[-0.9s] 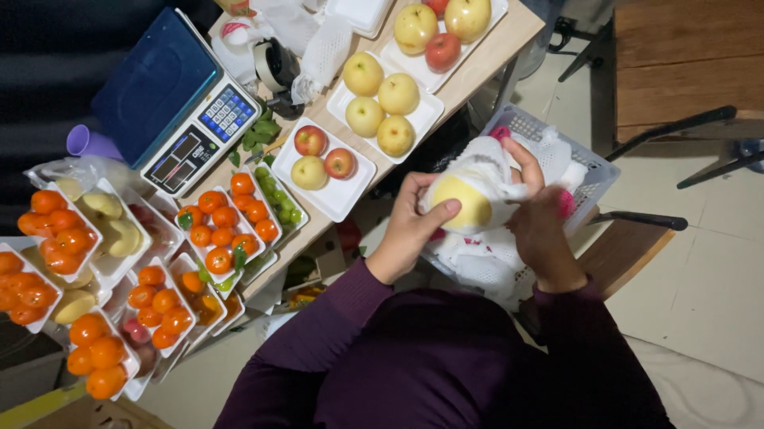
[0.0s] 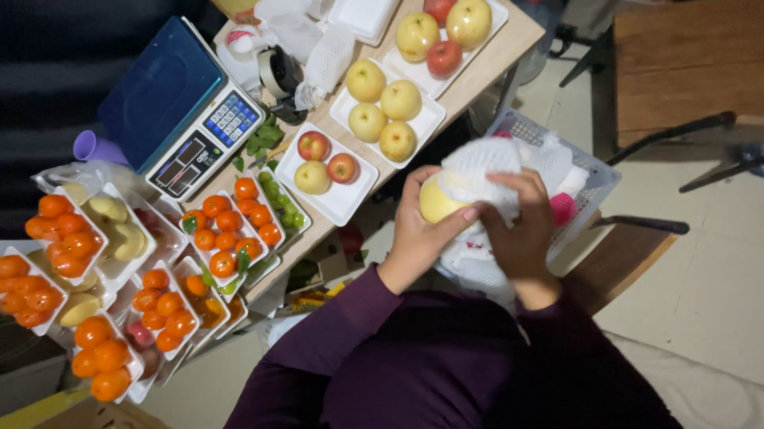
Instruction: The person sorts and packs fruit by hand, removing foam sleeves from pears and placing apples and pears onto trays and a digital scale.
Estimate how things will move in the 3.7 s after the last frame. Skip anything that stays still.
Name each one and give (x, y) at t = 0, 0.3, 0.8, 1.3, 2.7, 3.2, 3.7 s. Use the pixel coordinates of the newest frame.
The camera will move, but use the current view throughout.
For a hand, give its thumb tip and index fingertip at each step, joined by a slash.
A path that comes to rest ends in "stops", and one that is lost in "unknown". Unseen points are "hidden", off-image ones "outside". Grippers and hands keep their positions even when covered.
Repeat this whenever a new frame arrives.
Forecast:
yellow pear: (449, 199) (464, 218) (478, 213) (498, 210) (418, 217) (337, 202) (330, 193)
white foam net sleeve: (483, 169) (495, 173) (505, 160) (537, 163) stops
left hand: (474, 214)/(438, 173) (478, 243)/(451, 176) (469, 227)/(462, 173) (467, 205)/(467, 173) (413, 222)/(401, 184) (342, 215)/(342, 183) (356, 224)/(355, 211)
right hand: (472, 203)/(485, 193) (519, 178)/(517, 180) (561, 181)/(511, 166) (545, 178)/(547, 175) (511, 244)/(505, 219) (471, 239)/(469, 229) (505, 271)/(510, 249)

